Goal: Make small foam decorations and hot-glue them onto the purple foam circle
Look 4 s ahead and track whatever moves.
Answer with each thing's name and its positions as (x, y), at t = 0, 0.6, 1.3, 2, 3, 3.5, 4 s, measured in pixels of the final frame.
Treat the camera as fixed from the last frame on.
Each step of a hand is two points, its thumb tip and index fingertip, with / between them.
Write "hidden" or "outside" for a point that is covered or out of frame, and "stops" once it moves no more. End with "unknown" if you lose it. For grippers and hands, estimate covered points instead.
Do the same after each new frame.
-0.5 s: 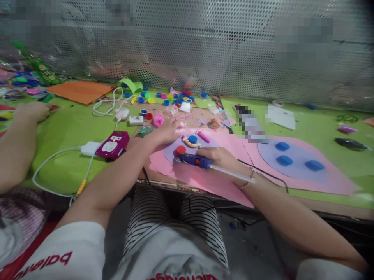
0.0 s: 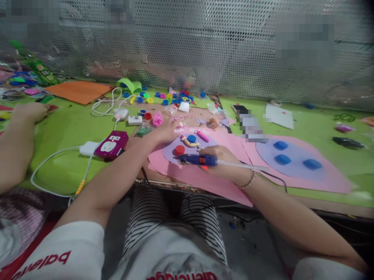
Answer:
right hand: (202, 162)/(206, 165) (196, 161)/(196, 161) (203, 162)/(204, 164) (202, 162)/(203, 164) (203, 161)/(205, 164) (199, 161)/(199, 161) (202, 163)/(204, 164)

